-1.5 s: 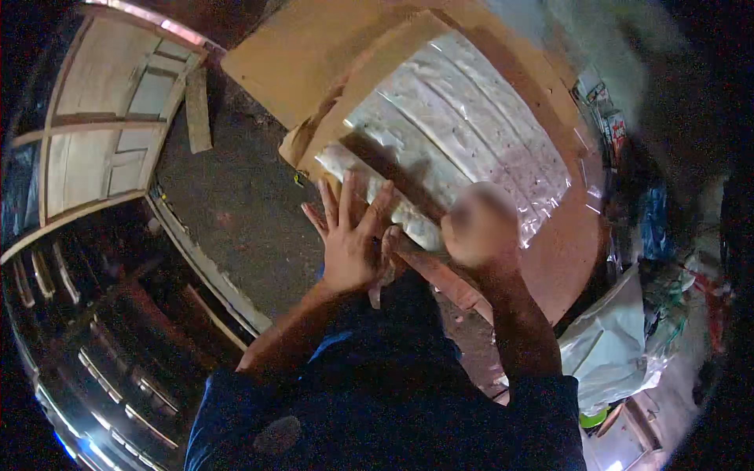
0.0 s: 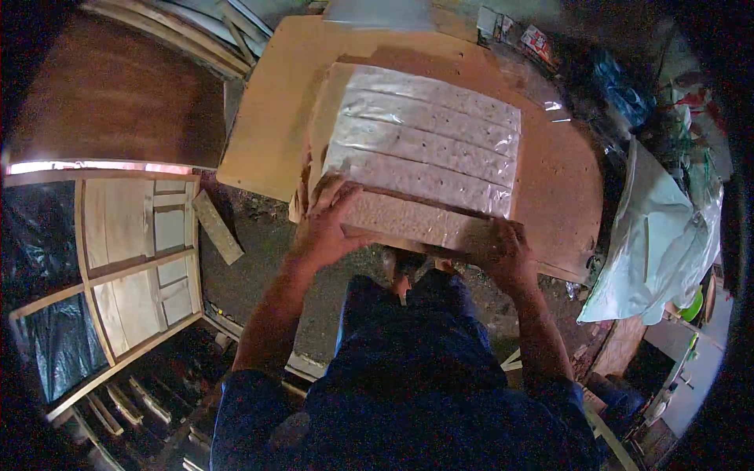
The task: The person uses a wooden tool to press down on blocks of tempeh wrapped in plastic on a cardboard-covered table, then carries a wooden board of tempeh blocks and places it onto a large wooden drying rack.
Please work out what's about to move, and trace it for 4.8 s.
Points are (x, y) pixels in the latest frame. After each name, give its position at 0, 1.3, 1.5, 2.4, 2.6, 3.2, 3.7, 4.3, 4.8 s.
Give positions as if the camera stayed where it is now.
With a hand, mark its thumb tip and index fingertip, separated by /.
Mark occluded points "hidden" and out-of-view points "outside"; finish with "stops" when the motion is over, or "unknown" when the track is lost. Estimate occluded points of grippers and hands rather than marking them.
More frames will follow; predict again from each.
plastic-wrapped tempeh block: (418, 179) (417, 183) (417, 182) (416, 190) (418, 189) (422, 194) stops
left hand: (370, 237)/(358, 188) (339, 172)/(317, 137) (337, 172)/(315, 137) (338, 191)/(328, 164) (340, 188)/(329, 160) (384, 114)/(382, 86) (393, 100)/(388, 66) (402, 114)/(401, 77) (375, 104)/(378, 76)
right hand: (480, 252)/(499, 221) (494, 202)/(496, 208) (490, 203)/(494, 203) (502, 230)/(508, 212) (500, 226)/(508, 208) (491, 130)/(498, 105) (479, 119)/(489, 93) (483, 128)/(486, 99) (495, 131)/(501, 109)

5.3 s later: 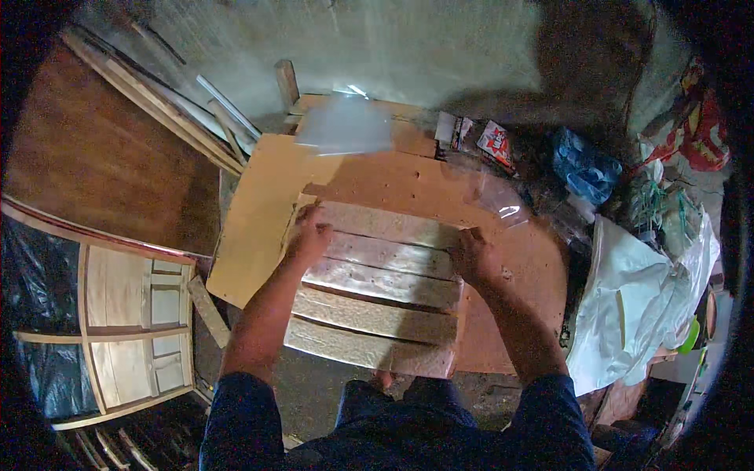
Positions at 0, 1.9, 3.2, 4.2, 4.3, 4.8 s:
left hand: (332, 228)/(326, 207) (311, 275)/(307, 260) (326, 244)/(320, 228) (318, 251)/(311, 238) (320, 251)/(313, 238) (333, 235)/(322, 213)
right hand: (453, 253)/(460, 231) (467, 305)/(468, 293) (457, 266)/(459, 256) (461, 281)/(469, 267) (463, 281)/(471, 268) (466, 248)/(469, 240)

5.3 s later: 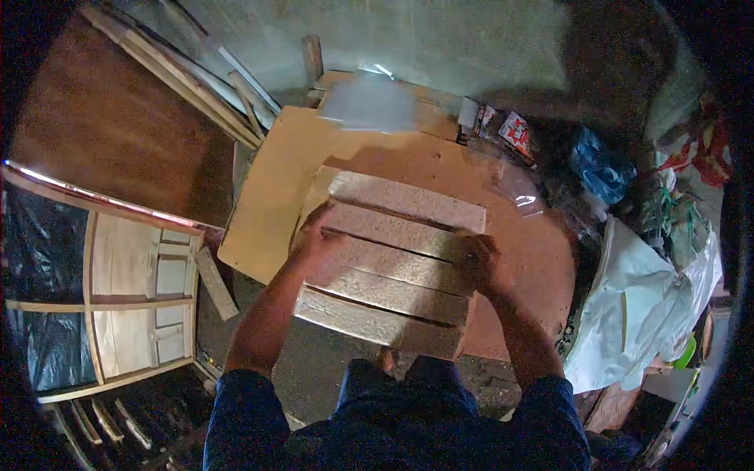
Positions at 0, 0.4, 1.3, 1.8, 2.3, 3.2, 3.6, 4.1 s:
left hand: (343, 236)/(333, 203) (337, 248)/(322, 216) (337, 319)/(326, 295) (360, 287)/(354, 262) (357, 289)/(348, 264) (322, 255)/(304, 233) (331, 247)/(312, 220) (341, 238)/(321, 211)
right hand: (464, 257)/(470, 238) (455, 280)/(458, 257) (415, 346)/(422, 310) (432, 313)/(442, 282) (434, 312)/(440, 286) (459, 288)/(467, 280) (474, 262)/(485, 246) (469, 266)/(476, 249)

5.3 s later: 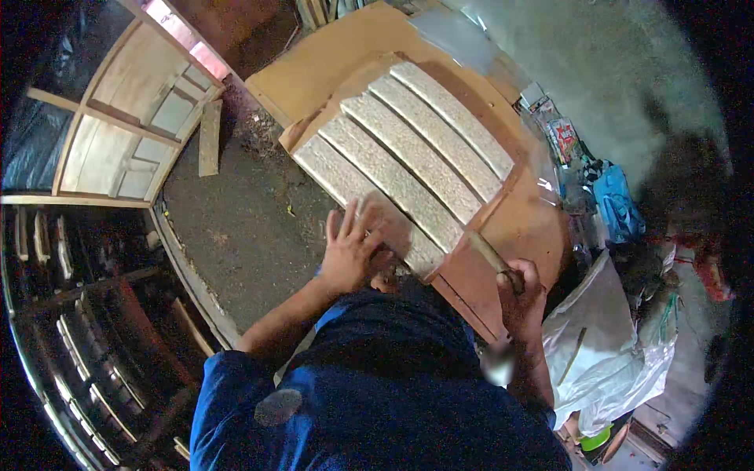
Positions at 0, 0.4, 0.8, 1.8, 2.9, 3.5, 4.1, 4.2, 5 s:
pointed wooden tool: (494, 259) (495, 271) (481, 281) (452, 270) (385, 177) (346, 148) (425, 231) (428, 248) (478, 280)
left hand: (388, 254)/(389, 222) (405, 258)/(409, 232) (400, 259)/(405, 232) (350, 196)/(345, 168) (288, 214)/(276, 194) (292, 255)/(283, 242) (324, 241)/(308, 213) (331, 239)/(312, 206) (346, 237)/(329, 200)
right hand: (504, 276)/(511, 266) (499, 282)/(509, 273) (487, 293)/(497, 283) (450, 280)/(463, 269) (388, 192)/(401, 175) (347, 154)/(357, 139) (438, 241)/(446, 228) (452, 255)/(461, 244) (495, 286)/(505, 279)

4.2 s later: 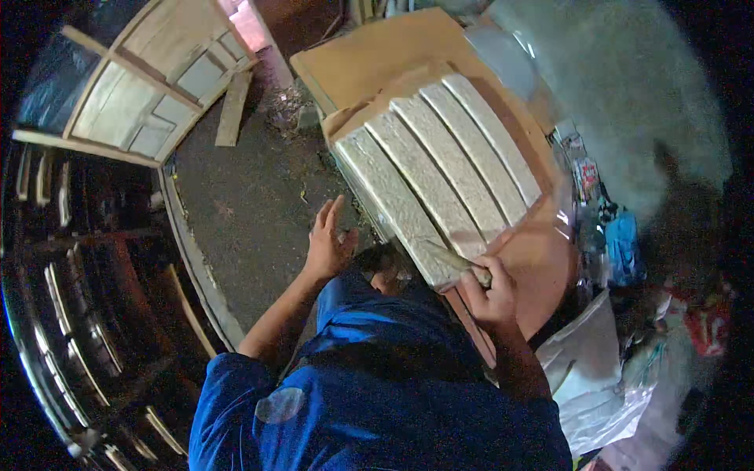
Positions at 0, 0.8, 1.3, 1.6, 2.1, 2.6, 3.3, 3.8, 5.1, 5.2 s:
pointed wooden tool: (455, 260) (492, 297) (506, 257) (490, 212) (447, 164) (424, 124) (478, 219) (514, 263) (510, 212) (516, 198)
left hand: (353, 233)/(340, 197) (369, 235)/(361, 195) (359, 236)/(348, 195) (356, 233)/(343, 194) (379, 187)/(375, 157) (370, 193)/(363, 158) (348, 221)/(339, 185) (372, 220)/(369, 184) (358, 220)/(351, 181) (353, 220)/(345, 182)
right hand: (475, 270)/(485, 261) (507, 305)/(516, 301) (516, 263)/(527, 257) (497, 227)/(511, 217) (461, 170)/(472, 160) (433, 135)/(445, 123) (491, 229)/(499, 221) (519, 274)/(526, 270) (522, 224)/(531, 216) (521, 211)/(532, 204)

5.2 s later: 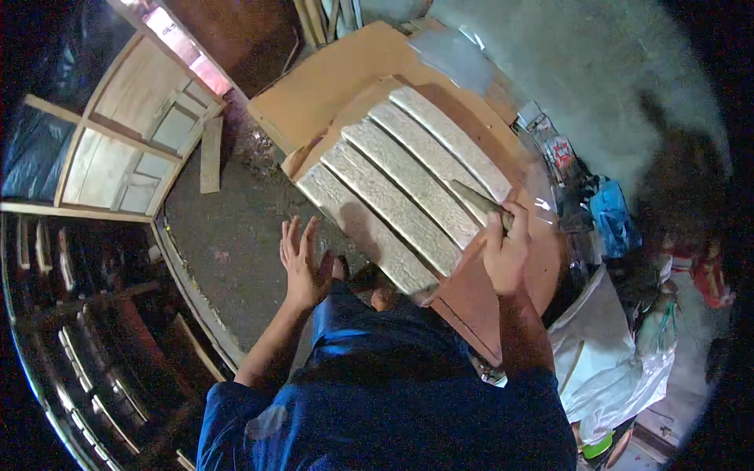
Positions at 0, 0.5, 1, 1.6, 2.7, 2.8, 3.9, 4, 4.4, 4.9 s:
pointed wooden tool: (481, 201) (424, 169) (400, 127) (438, 120) (511, 222) (524, 219) (502, 164) (498, 153) (471, 121) (434, 101)
left hand: (329, 252)/(313, 218) (317, 252)/(299, 220) (309, 253)/(290, 218) (305, 248)/(286, 216) (344, 252)/(336, 215) (347, 250)/(340, 215) (326, 256)/(311, 223) (322, 257)/(306, 224) (314, 258)/(294, 228) (308, 258)/(285, 232)
right hand: (489, 214)/(499, 203) (443, 170)/(452, 160) (410, 132)/(419, 124) (450, 116)/(461, 115) (531, 226)/(539, 224) (537, 231)/(544, 227) (514, 167)/(524, 163) (508, 157)/(518, 151) (482, 127)/(492, 119) (445, 100)/(455, 93)

